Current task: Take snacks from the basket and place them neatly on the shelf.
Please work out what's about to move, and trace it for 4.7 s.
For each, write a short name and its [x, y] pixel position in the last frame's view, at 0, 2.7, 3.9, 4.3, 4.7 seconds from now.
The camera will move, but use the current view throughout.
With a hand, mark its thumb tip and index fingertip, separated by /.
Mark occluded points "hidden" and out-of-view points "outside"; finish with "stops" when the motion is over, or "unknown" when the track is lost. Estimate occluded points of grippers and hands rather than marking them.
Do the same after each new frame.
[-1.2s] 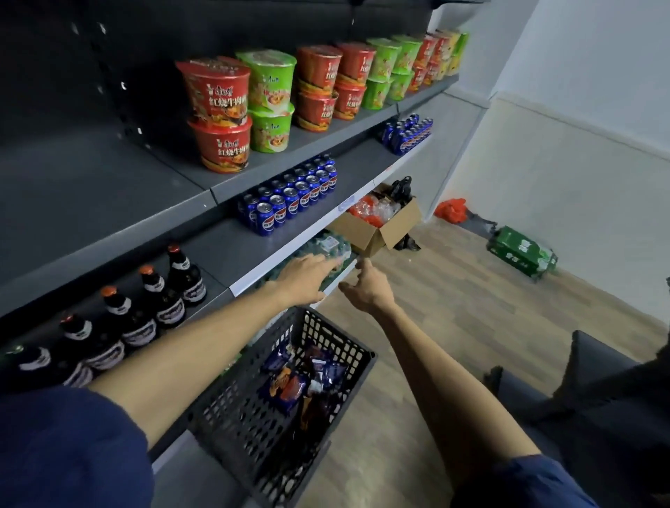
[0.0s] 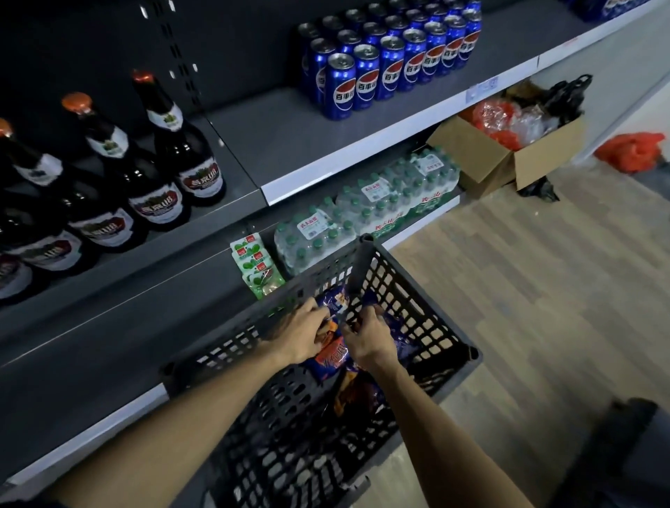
blue snack bag: [332, 311] [327, 309] [105, 225] hidden hidden
blue snack bag: [389, 330] [375, 319] [319, 183] hidden hidden
left hand: [321, 344]/[325, 323] [312, 336]/[330, 316] [179, 159]/[203, 153] outside unknown
right hand: [339, 318]/[354, 313] [384, 332]/[383, 318] [372, 226]/[356, 168] unknown

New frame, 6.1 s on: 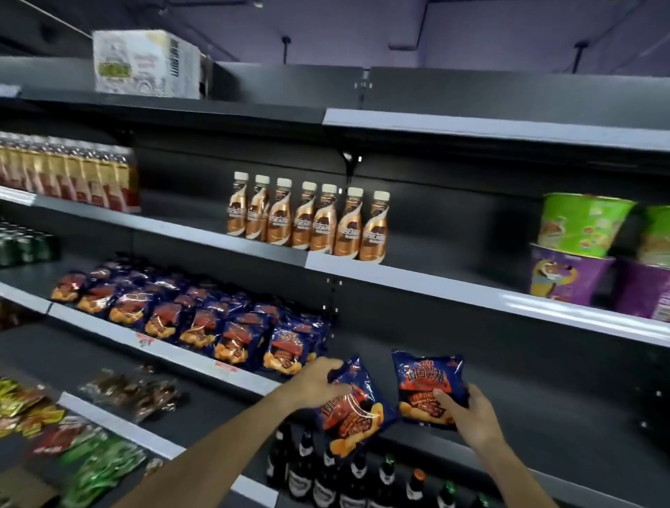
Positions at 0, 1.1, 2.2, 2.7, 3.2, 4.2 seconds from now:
blue snack bag: [353, 408] [317, 356] [328, 329] [339, 326] [345, 325] [342, 337]
blue snack bag: [429, 388] [359, 333] [361, 333] hidden hidden hidden
left hand: [353, 387]/[348, 371] [328, 344]/[332, 330] [339, 326]/[341, 321] [353, 321]/[359, 309] [357, 321]/[363, 308] [325, 312]/[332, 301]
right hand: [434, 394]/[444, 395] [361, 336]/[372, 336] [363, 343]/[364, 346] [375, 332]/[374, 333] [357, 340]/[364, 333] [351, 352]/[359, 348]

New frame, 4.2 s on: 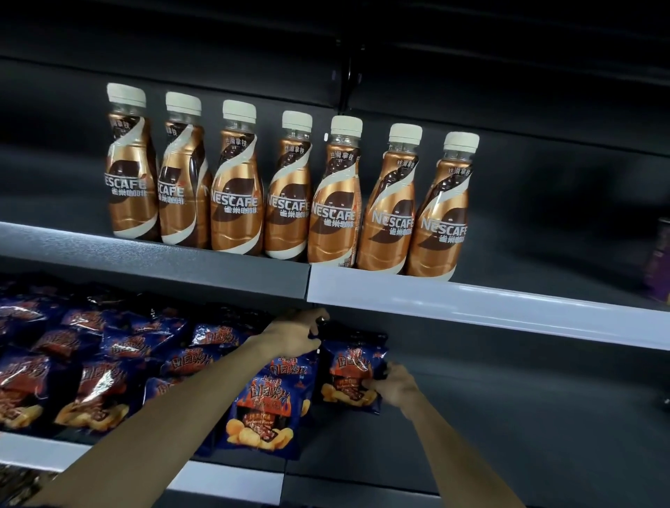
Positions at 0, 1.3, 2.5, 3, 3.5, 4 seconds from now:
left hand: [321, 341]/[327, 317] [431, 428]/[450, 412] unknown
right hand: [360, 386]/[369, 376] [495, 434]/[521, 444] unknown

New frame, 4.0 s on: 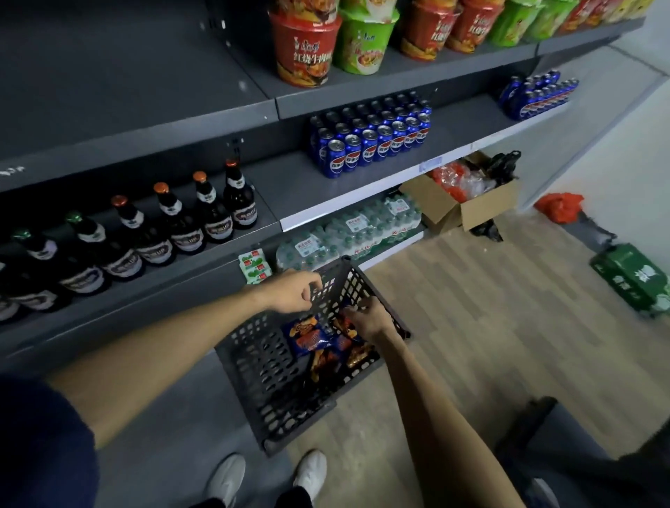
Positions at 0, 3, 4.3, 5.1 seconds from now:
blue snack bag: [307, 336] [308, 300] outside hidden
blue snack bag: [345, 324] [343, 276] [56, 24] hidden
left hand: [309, 304]/[319, 289] [312, 299]/[296, 268] outside unknown
right hand: [345, 309]/[359, 307] [346, 285]/[354, 283] [98, 71]/[125, 56] outside

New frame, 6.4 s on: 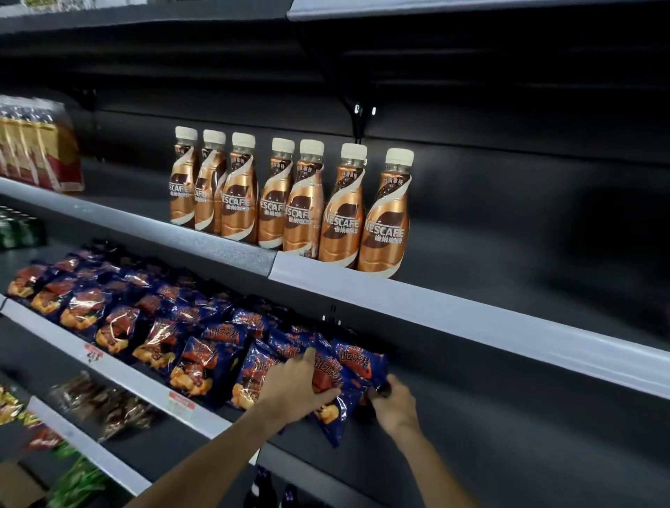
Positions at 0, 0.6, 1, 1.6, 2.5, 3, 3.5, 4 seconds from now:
blue snack bag: [330, 391] [323, 385] [315, 388] [322, 389] [331, 418] [327, 417] [324, 420] [319, 424]
blue snack bag: [361, 369] [357, 391] [349, 406] [319, 392] stops
left hand: [342, 383]/[315, 349] [334, 376]/[306, 353] [325, 379]/[299, 347] [334, 376]/[307, 353] [301, 422]/[320, 378] [305, 433]/[310, 376] [303, 433]/[311, 381] [303, 429]/[307, 398]
right hand: [365, 389]/[368, 384] [356, 398]/[363, 396] [364, 415]/[370, 414] [362, 394]/[356, 388] [355, 403]/[371, 408] [345, 438]/[359, 405] [344, 429]/[358, 415] [347, 418]/[377, 427]

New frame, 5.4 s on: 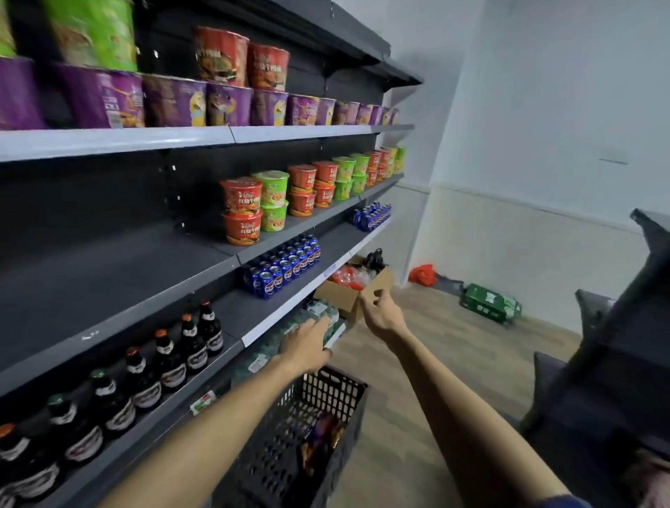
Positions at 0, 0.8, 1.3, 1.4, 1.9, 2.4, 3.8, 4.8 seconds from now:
blue snack bag: [312, 452] [312, 452] [312, 452] [312, 452] [312, 452] [319, 451] [316, 452] [295, 417]
blue snack bag: [329, 429] [329, 429] [329, 429] [329, 429] [329, 429] [327, 434] [322, 435] [308, 394]
left hand: [329, 349]/[328, 321] [294, 373]/[294, 360] [307, 393]/[305, 380] [312, 398]/[309, 386] [313, 434]/[309, 421] [312, 463]/[309, 437] [300, 444]/[303, 445] [283, 419]/[282, 418]
right hand: [361, 294]/[375, 296] [326, 343]/[335, 345] [322, 350]/[329, 350] [322, 357]/[328, 354] [319, 396]/[321, 391] [315, 424]/[325, 409] [319, 416]/[322, 415] [316, 379]/[314, 375]

